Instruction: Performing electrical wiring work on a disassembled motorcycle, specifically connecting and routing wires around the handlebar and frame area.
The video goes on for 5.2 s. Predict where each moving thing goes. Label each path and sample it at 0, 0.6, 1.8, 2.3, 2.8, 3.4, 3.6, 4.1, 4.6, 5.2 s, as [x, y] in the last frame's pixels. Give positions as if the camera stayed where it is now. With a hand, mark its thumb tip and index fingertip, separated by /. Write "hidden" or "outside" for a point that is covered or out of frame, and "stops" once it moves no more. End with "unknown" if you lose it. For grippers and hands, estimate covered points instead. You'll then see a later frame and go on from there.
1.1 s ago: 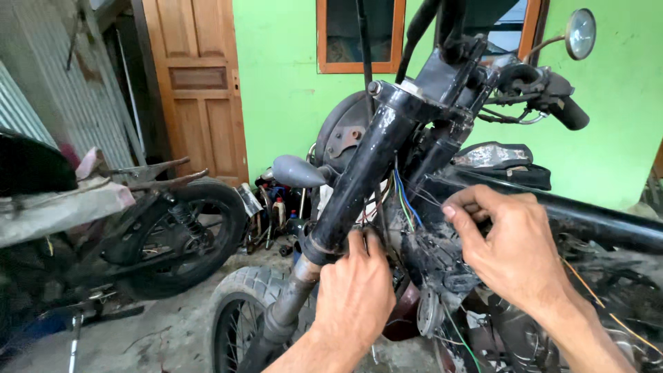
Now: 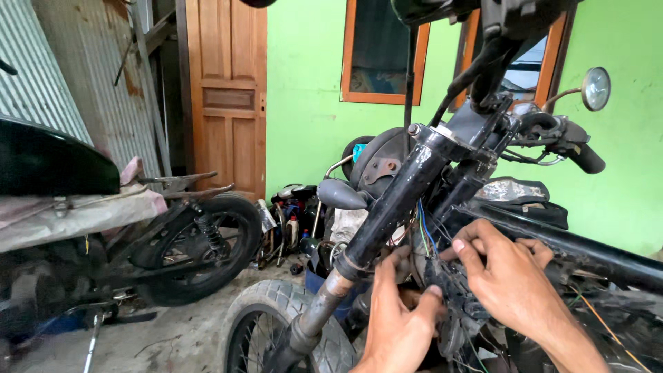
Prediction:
thin black wire: [443, 234] [453, 233] [449, 227] [450, 225] [454, 229] [465, 235] [463, 234] [460, 233] stops
thin white wire: hidden [403, 263] [405, 257] [416, 325] [410, 327] [408, 325] [408, 325] [399, 258] stops
left hand: [433, 289]/[412, 252] [421, 276]/[413, 246] [450, 268]/[452, 255] [437, 234]/[438, 239] [441, 220]/[436, 232] [442, 232]/[452, 225] [442, 230]/[452, 225] [445, 249]/[462, 232] [431, 296]/[417, 280] [451, 296]/[434, 304]
right hand: [459, 241]/[453, 258] [469, 241]/[462, 253] [468, 231]/[463, 235] [465, 233]/[462, 239] [470, 240]/[464, 245] [476, 255]/[469, 225] [471, 245]/[466, 229] [477, 241]/[472, 240] [481, 241]/[478, 244] [479, 247]/[477, 251]

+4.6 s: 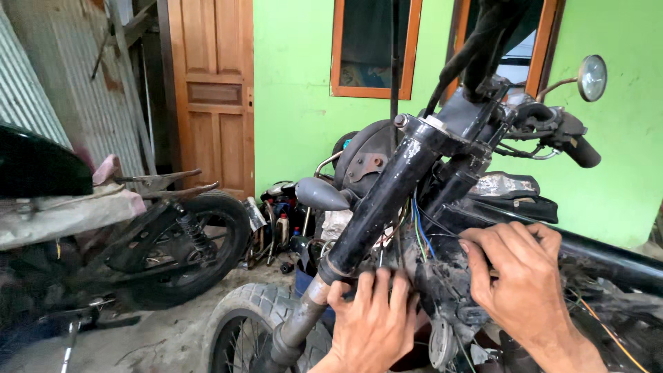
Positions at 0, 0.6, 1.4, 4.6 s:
left hand: [416, 298]/[401, 281] [435, 298]/[417, 306] [435, 246]/[419, 252] outside
right hand: [467, 239]/[464, 243] [465, 245]/[463, 250] [490, 332]/[513, 347] outside

